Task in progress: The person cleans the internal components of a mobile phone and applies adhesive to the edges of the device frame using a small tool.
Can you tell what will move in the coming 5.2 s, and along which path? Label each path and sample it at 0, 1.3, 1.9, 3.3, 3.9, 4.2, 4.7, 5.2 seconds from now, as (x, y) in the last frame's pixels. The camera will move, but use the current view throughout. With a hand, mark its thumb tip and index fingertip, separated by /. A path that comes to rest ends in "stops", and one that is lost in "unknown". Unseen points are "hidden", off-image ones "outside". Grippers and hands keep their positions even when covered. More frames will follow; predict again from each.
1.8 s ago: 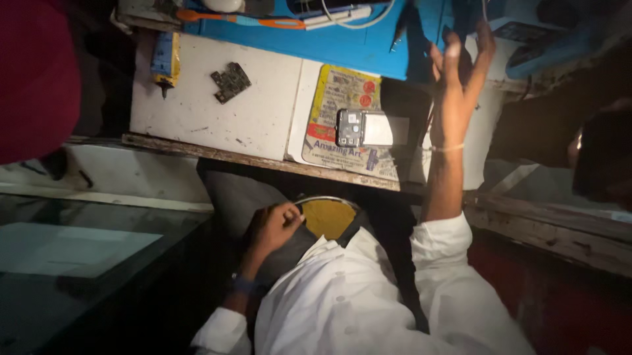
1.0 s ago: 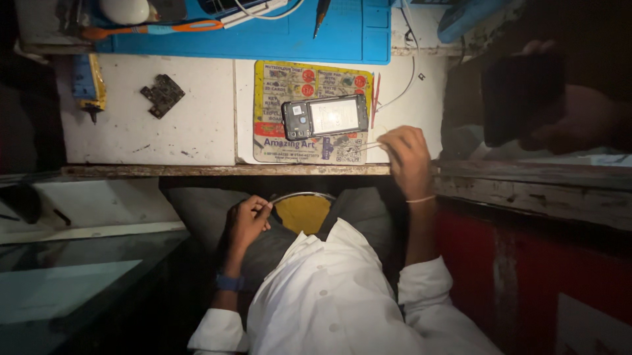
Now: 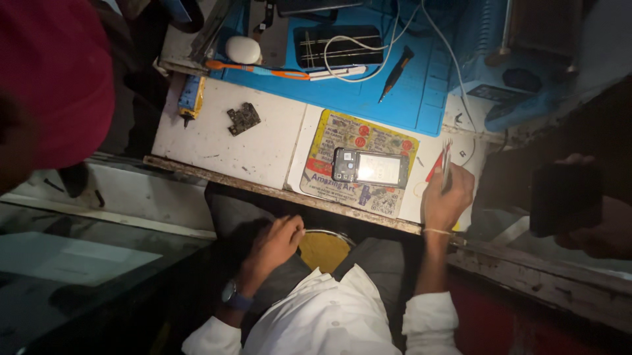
phone back cover: (318, 5) (318, 5) (318, 5) (318, 5) outside outside (337, 100) (314, 185)
metal tweezers: (445, 163) (441, 187) stops
small yellow cap: (456, 227) (454, 204) (471, 195) (465, 188) (472, 186) (472, 187) (471, 201) (472, 220)
left hand: (302, 233)/(297, 230) (288, 212)/(283, 208) (289, 214)/(283, 216) (302, 213)/(300, 211) outside outside (296, 111)/(309, 120) (292, 185)/(293, 171)
right hand: (439, 172)/(449, 164) (445, 210)/(462, 199) (472, 225)/(480, 221) (456, 194)/(462, 191) (459, 192)/(465, 189) (459, 194)/(466, 191) (460, 204)/(476, 197) (473, 228)/(476, 223)

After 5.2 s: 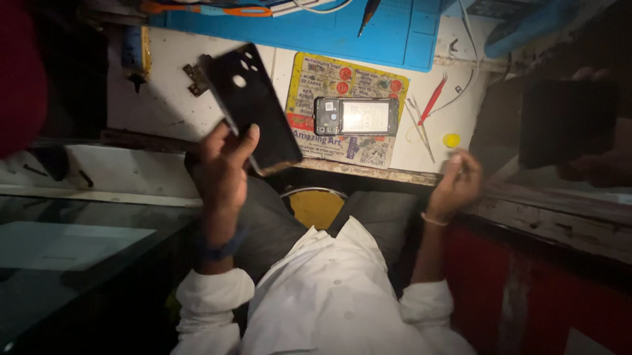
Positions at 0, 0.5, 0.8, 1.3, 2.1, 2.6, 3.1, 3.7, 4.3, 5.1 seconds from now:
phone back cover: (252, 108) (308, 157) (313, 169) (313, 189) (362, 122) (360, 122) (359, 122) (360, 117) (356, 112) (352, 115)
left hand: (254, 130)/(254, 115) (304, 162)/(304, 157) (306, 165)/(309, 156) (300, 188)/(296, 160) (328, 145)/(330, 104) (325, 145)/(328, 105) (327, 149)/(323, 112) (325, 126)/(329, 109) (329, 113)/(334, 100) (334, 114)/(341, 106)
right hand: (458, 155)/(461, 149) (338, 185)/(342, 173) (343, 196)/(323, 177) (336, 231)/(326, 191) (384, 147)/(378, 106) (384, 148)/(377, 113) (383, 147)/(380, 118) (384, 141)/(389, 121) (385, 126)/(388, 115) (370, 125)/(372, 117)

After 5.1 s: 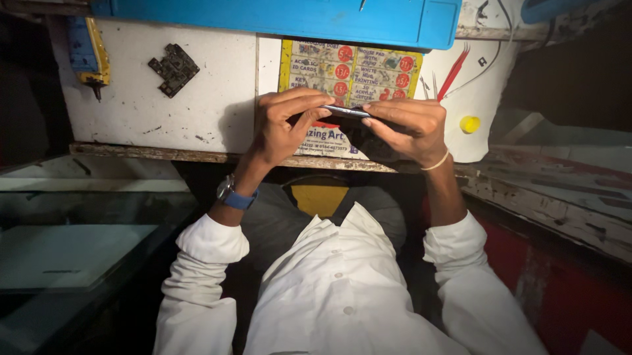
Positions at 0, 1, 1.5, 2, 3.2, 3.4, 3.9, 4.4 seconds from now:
smartphone: (346, 111) (388, 112) (394, 112) (381, 120) (355, 109) (352, 110) (349, 111) (345, 110)
phone back cover: (346, 109) (383, 113) (388, 112) (373, 119) (353, 108) (350, 109) (347, 110) (344, 109)
left hand: (325, 108)/(332, 98) (375, 111)/(376, 103) (375, 112)/(385, 103) (373, 128)/(374, 112) (336, 107)/(344, 94) (335, 108)/(342, 96) (340, 112)/(345, 100) (338, 107)/(343, 98)
right hand: (368, 117)/(370, 108) (397, 121)/(403, 107) (405, 119)/(412, 101) (391, 125)/(400, 109) (366, 120)/(373, 108) (363, 119)/(370, 110) (356, 118)/(362, 110) (353, 114)/(360, 107)

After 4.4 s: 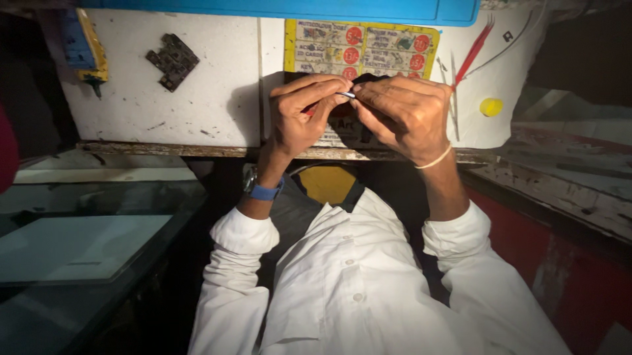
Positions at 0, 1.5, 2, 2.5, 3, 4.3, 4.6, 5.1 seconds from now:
smartphone: (347, 96) (370, 97) (386, 105) (380, 104) (392, 102) (393, 107) (375, 93) (337, 148)
phone back cover: (347, 94) (370, 96) (386, 104) (381, 102) (392, 100) (393, 105) (375, 89) (337, 145)
left hand: (340, 92)/(345, 82) (355, 87)/(363, 87) (376, 102)/(383, 94) (350, 92)/(357, 87) (377, 101)/(385, 96) (380, 101)/(380, 85) (363, 87)/(362, 73) (300, 133)/(299, 121)
right hand: (356, 99)/(363, 91) (382, 103)/(386, 97) (393, 111)/(400, 102) (397, 113)/(406, 103) (399, 113)/(408, 101) (401, 112)/(412, 95) (368, 116)/(379, 89) (365, 162)/(368, 147)

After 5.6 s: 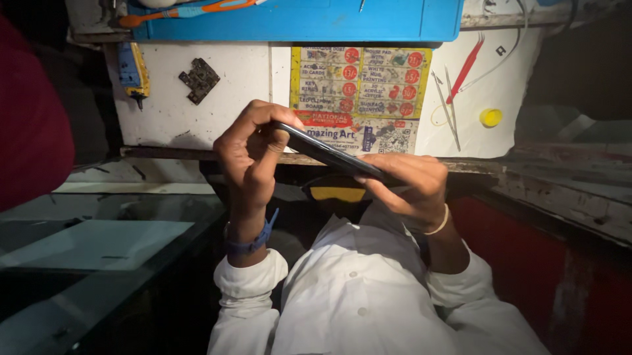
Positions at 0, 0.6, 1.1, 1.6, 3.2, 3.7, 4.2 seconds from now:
smartphone: (331, 155) (308, 141) (282, 150) (233, 150) (214, 140) (225, 155) (251, 172)
left hand: (288, 128)/(290, 120) (287, 120)/(323, 114) (270, 136)/(292, 124) (221, 134)/(240, 123) (166, 124)/(220, 114) (222, 154)/(242, 134) (209, 147)/(282, 137)
right hand: (367, 176)/(364, 158) (343, 169)/(346, 158) (325, 163)/(324, 157) outside unknown

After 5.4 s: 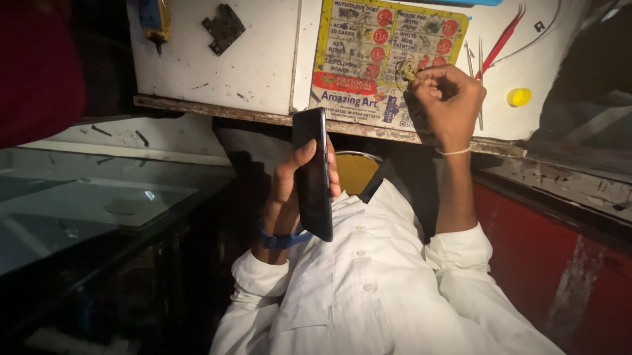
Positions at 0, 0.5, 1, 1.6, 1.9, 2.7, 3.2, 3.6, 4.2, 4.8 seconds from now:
smartphone: (313, 175) (322, 163) (324, 167) (316, 161) (331, 156) (337, 178) (315, 152) (286, 106) (248, 96) (310, 132)
bunch of rubber bands: (406, 74) (404, 75) (404, 77) (419, 72) (409, 79) stops
single rubber band: hidden hidden hidden (428, 79) (402, 93) (371, 144) (321, 126) (310, 111) (361, 103) (366, 145)
left hand: (311, 140)/(326, 155) (311, 160)/(344, 148) (326, 182)/(348, 151) (323, 141)/(338, 138) (339, 139)/(347, 137) (351, 146)/(345, 144) (299, 110)/(311, 119) (288, 74)/(308, 76) (228, 70)/(249, 58) (287, 85)/(275, 64)
right hand: (418, 82)/(420, 76) (421, 84)/(419, 79) (423, 84)/(420, 78) (435, 83)/(442, 74) (425, 100)/(428, 84) (366, 146)/(370, 143) (337, 196)/(332, 196) (342, 162)/(344, 177) (453, 122)/(473, 75) (355, 158)/(360, 148)

